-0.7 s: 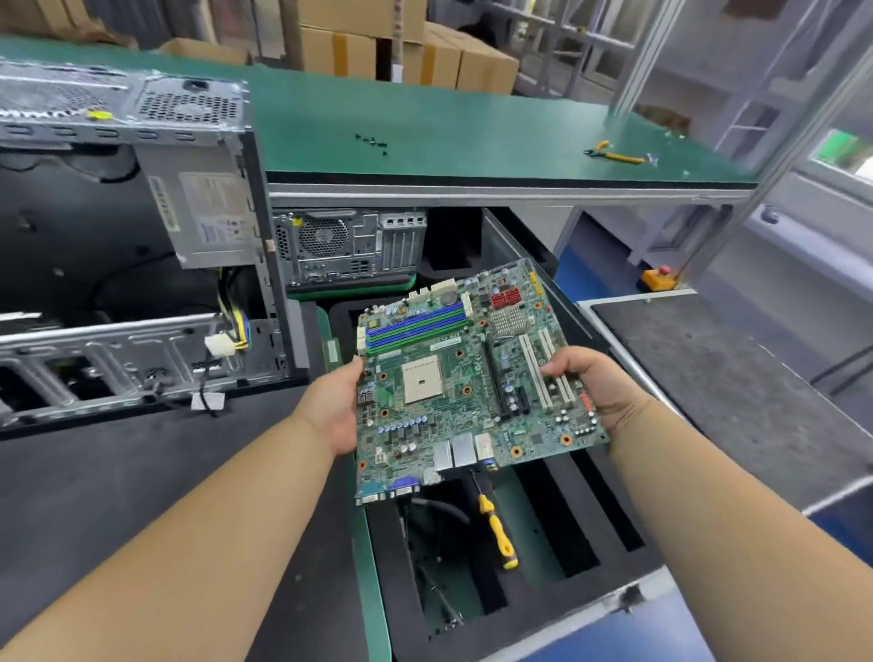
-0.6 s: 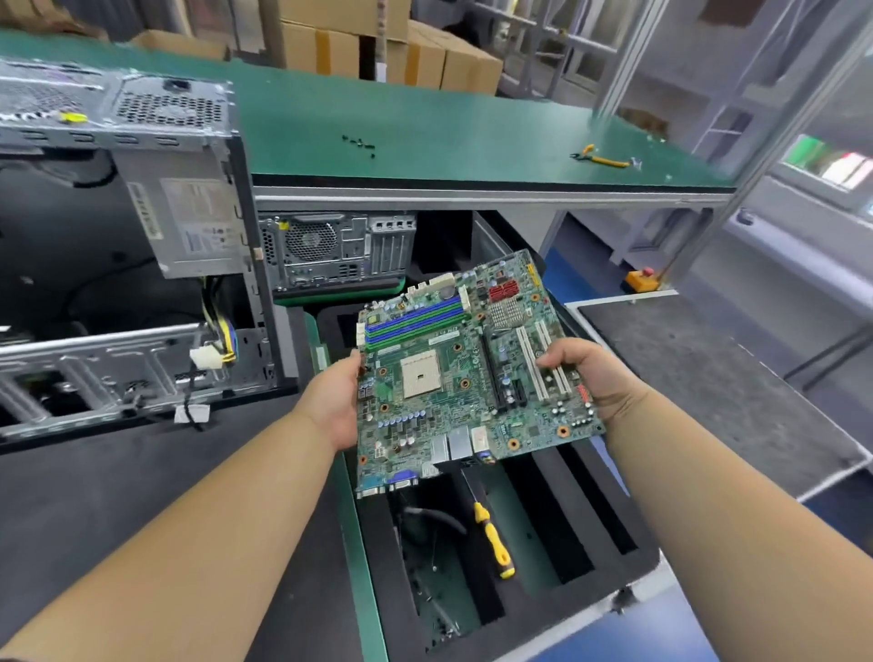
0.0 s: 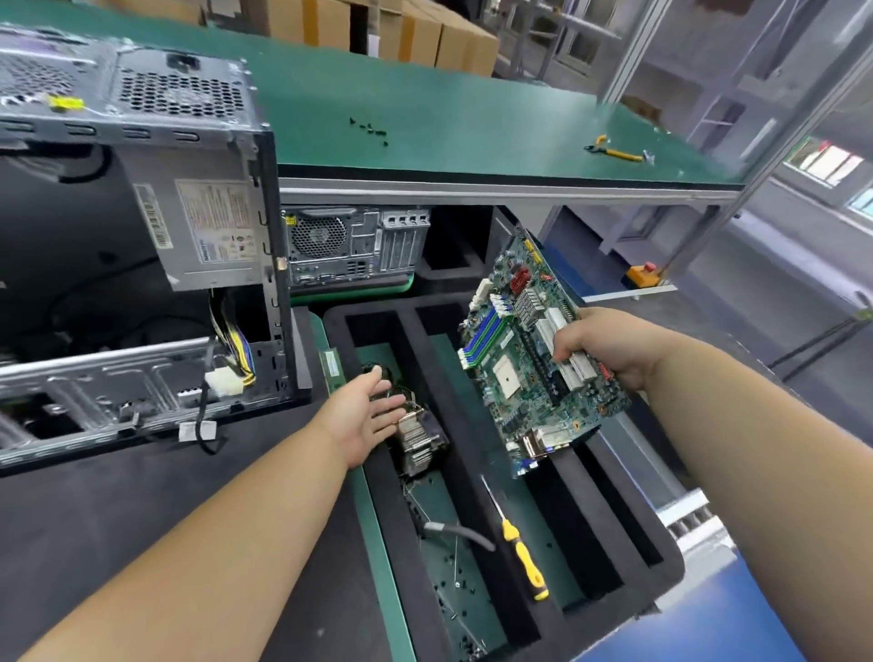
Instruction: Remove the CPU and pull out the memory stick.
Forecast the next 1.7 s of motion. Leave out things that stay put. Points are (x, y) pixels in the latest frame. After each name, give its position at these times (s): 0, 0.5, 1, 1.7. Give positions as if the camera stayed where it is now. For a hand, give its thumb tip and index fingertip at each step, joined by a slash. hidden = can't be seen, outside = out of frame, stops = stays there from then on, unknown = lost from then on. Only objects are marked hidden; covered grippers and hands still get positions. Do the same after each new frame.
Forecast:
green computer motherboard: (535, 358) (503, 379) (503, 385) (503, 390)
left hand: (380, 370)/(394, 385) (362, 365)/(380, 377) (362, 369)/(383, 378) (361, 385)/(383, 393)
right hand: (544, 363)/(544, 336) (514, 386)/(520, 342) (519, 397)/(516, 363) (505, 380)/(540, 333)

